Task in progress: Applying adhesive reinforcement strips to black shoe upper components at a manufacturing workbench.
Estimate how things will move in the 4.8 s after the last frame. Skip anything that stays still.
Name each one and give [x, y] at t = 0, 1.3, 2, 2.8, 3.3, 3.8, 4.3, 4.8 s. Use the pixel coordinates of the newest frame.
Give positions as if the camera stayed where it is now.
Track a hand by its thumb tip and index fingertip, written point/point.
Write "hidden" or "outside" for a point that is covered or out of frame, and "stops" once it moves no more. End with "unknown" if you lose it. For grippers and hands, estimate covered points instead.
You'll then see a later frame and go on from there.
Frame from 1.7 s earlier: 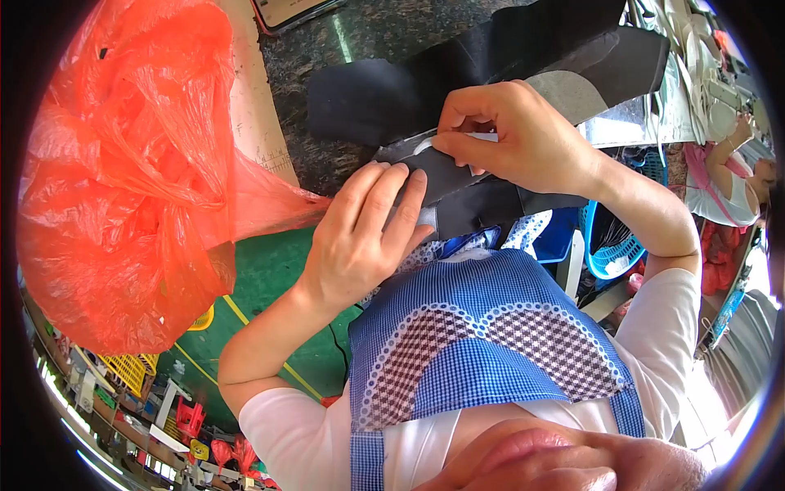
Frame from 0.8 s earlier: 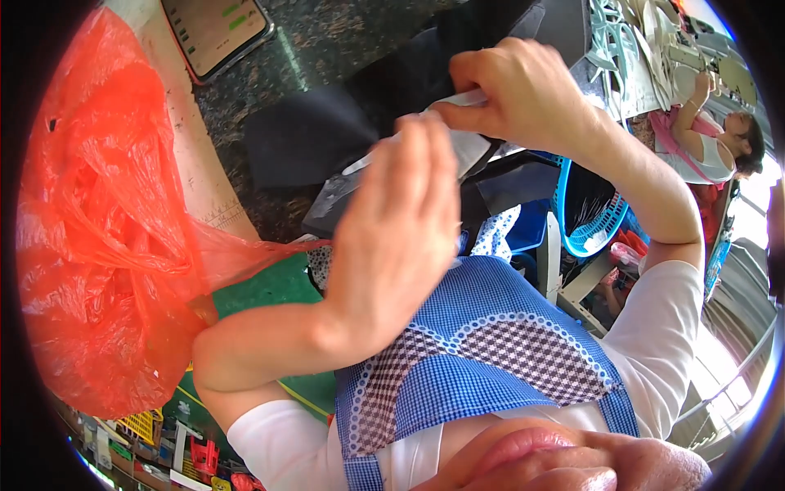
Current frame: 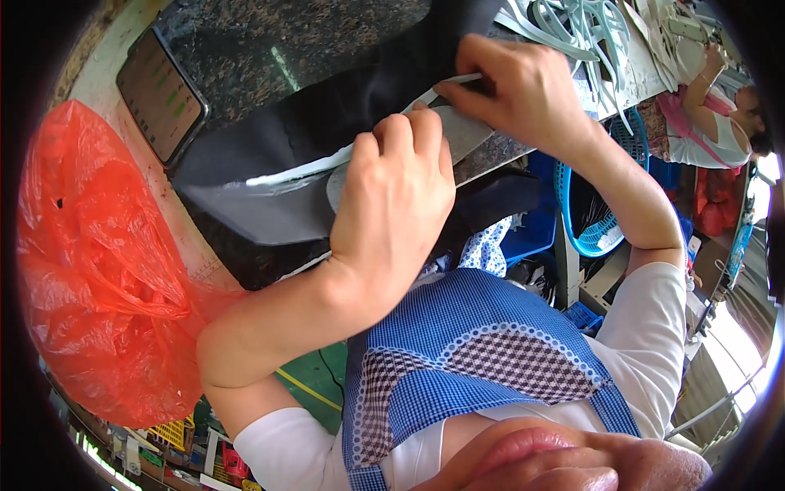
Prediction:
black shoe upper: [374, 133] [380, 165] [370, 145] [385, 180] [395, 178] [391, 155] [419, 239] [420, 229]
left hand: [415, 175]/[410, 124] [427, 190]/[418, 173] [342, 160]/[326, 137] [293, 215]/[292, 192] [259, 264]/[283, 214] [380, 257]/[384, 196] outside unknown
right hand: [455, 91]/[474, 76] [491, 35]/[475, 51] [442, 124]/[428, 112] [382, 184]/[349, 166] [394, 207]/[337, 203] [448, 179]/[439, 168] [429, 271]/[416, 245] [497, 11]/outside

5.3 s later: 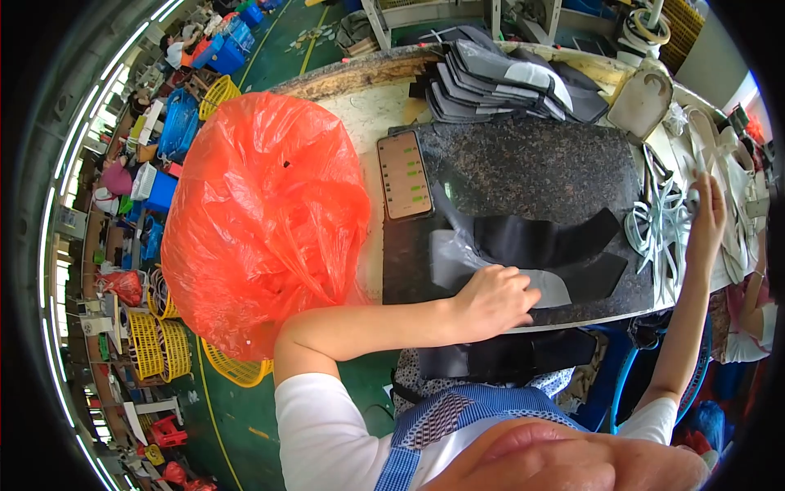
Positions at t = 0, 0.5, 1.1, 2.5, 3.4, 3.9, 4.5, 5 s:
black shoe upper: [521, 255] [523, 264] [523, 264] [523, 264] [523, 264] [523, 264] [523, 264] [512, 283]
pale blue reinforcement strip: hidden [696, 204] [679, 195] [628, 131] [601, 183] [608, 186] [585, 203] [637, 324]
left hand: [523, 322]/[527, 299] [673, 214]/[672, 199] [652, 161]/[654, 158] [601, 83]/[614, 109] [599, 186]/[597, 177] [597, 189]/[596, 177] [609, 94]/[593, 74] [457, 345]/[464, 325]
right hand: [706, 183]/[699, 173] [706, 208]/[696, 193] [730, 249]/[725, 236] [670, 206]/[704, 191] [603, 200]/[602, 177] [627, 157]/[611, 161] [648, 133]/[611, 148] [702, 274]/[676, 248]

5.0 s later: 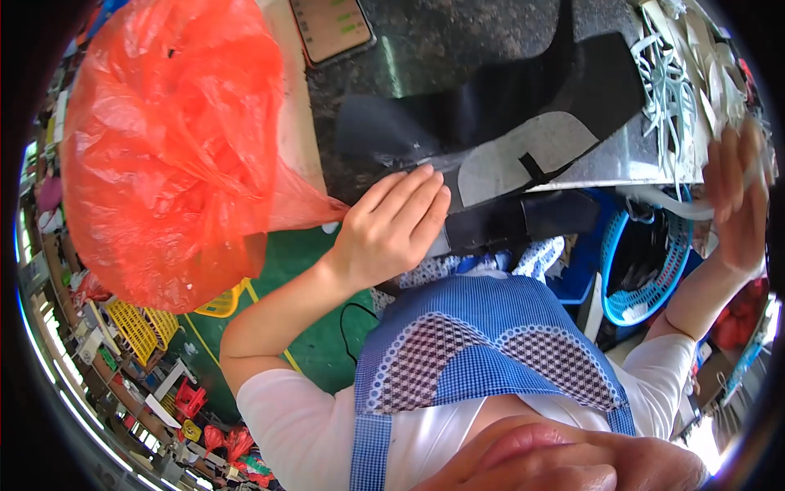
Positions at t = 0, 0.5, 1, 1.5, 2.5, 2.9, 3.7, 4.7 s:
black shoe upper: [497, 129] [516, 141] [495, 151] [497, 151] [479, 128] [479, 116] [529, 129] [496, 155]
pale blue reinforcement strip: [681, 206] [456, 170] [499, 162] [514, 140] [456, 136] [458, 133] [554, 114] hidden
left hand: [436, 214]/[443, 188] [442, 242]/[442, 194] [451, 240]/[441, 187] [491, 216]/[508, 163] [553, 189]/[562, 121] [552, 184]/[561, 120] [567, 132]/[567, 77] [515, 169]/[518, 173]
right hand: [758, 181]/[728, 131] [464, 170]/[475, 175] [518, 163]/[533, 164] [556, 134]/[568, 124] [580, 115]/[587, 107] [576, 113]/[582, 105] [575, 145]/[576, 108] [605, 164]/[596, 136]

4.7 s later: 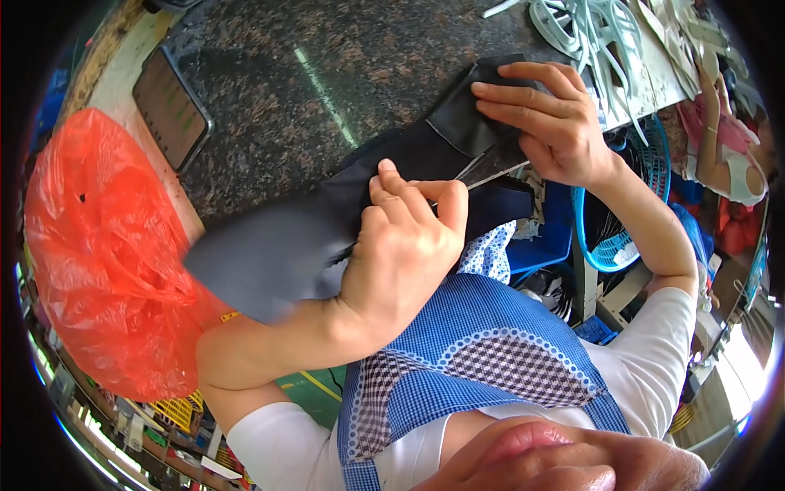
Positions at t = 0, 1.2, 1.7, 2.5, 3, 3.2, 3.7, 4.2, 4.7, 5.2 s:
black shoe upper: [386, 172] [380, 185] [378, 180] [423, 241] stops
black shoe upper: hidden hidden hidden outside [353, 101] [353, 114] [322, 143] [369, 154] [355, 168] [365, 168]
pale blue reinforcement strip: hidden hidden hidden hidden hidden outside [401, 222] [369, 225] [335, 202] [382, 157]
left hand: [404, 187]/[405, 192] [263, 248]/[282, 209] [303, 261]/[277, 206] unknown
right hand: [524, 131]/[498, 105] [399, 216]/[340, 204] [441, 201]/[425, 184] [516, 47]/[511, 32] unknown

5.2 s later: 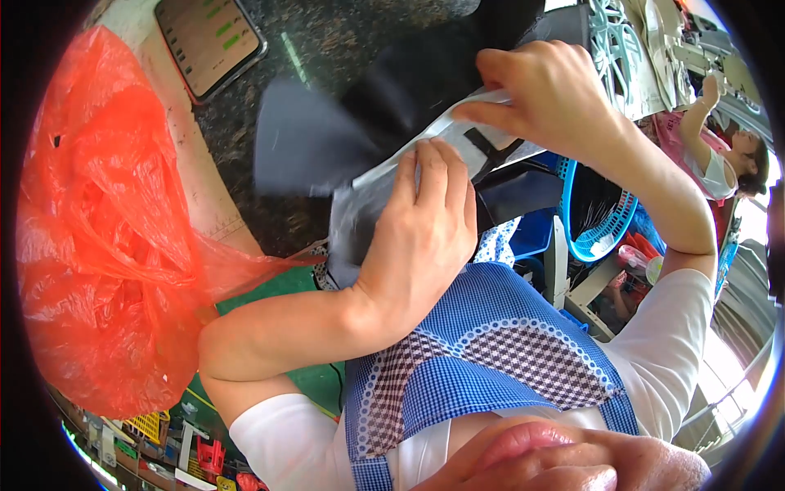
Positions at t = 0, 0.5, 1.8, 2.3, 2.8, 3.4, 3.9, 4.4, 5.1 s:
black shoe upper: [417, 135] [417, 113] [440, 131] [422, 143] [438, 143] [423, 161] [429, 164] [425, 215] [456, 218]
pale blue reinforcement strip: [435, 126] [434, 115] [358, 184] hidden hidden hidden hidden hidden hidden
left hand: [446, 217]/[448, 155] [432, 175]/[438, 140] [477, 161]/[466, 160] [456, 151]/[459, 164] [394, 154]/[400, 138] [312, 198]/[332, 167] [298, 261]/[309, 191] [436, 172]/[434, 132] unknown
right hand: [475, 101]/[503, 89] [518, 83]/[525, 79] [528, 41]/[525, 61] [528, 132]/[513, 98] [499, 150]/[481, 128] [442, 175]/[391, 147] [499, 175]/[483, 159] [474, 247]/[478, 240] [585, 5]/[591, 7]

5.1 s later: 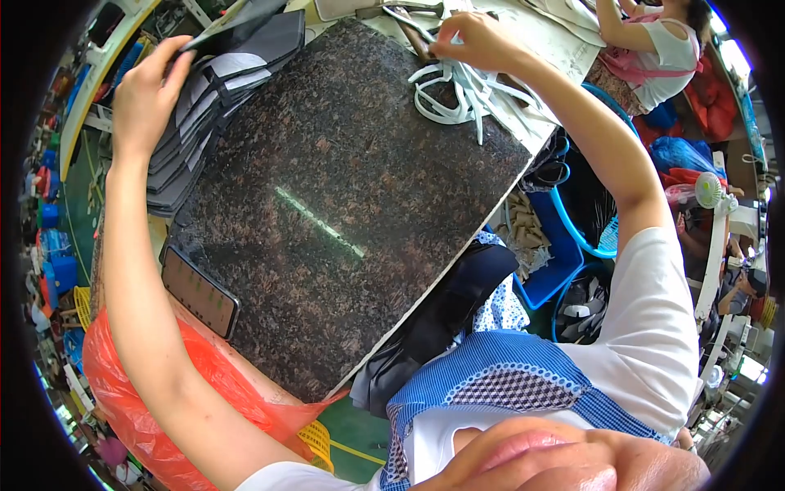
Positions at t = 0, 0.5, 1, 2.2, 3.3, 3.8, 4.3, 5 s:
black shoe upper: [221, 34] [350, 253] [340, 288] [340, 288] [371, 272] [360, 275] [347, 274] [347, 271]
pale blue reinforcement strip: [423, 34] [479, 65] [433, 113] [464, 305] [355, 317] [368, 267] [347, 278] [331, 303]
left hand: [186, 58]/[185, 39] [391, 312]/[384, 288] [372, 218]/[387, 226] [481, 346]/[465, 354] [388, 366]/[364, 347] [417, 343]/[366, 308] [375, 319]/[367, 283] [419, 285]/[386, 229]
right hand: [438, 41]/[447, 33] [446, 30]/[435, 47] [447, 78]/[422, 70] [434, 188]/[417, 244] [366, 314]/[378, 294] [377, 258]/[387, 237] [402, 207]/[406, 186] [394, 204]/[405, 189]

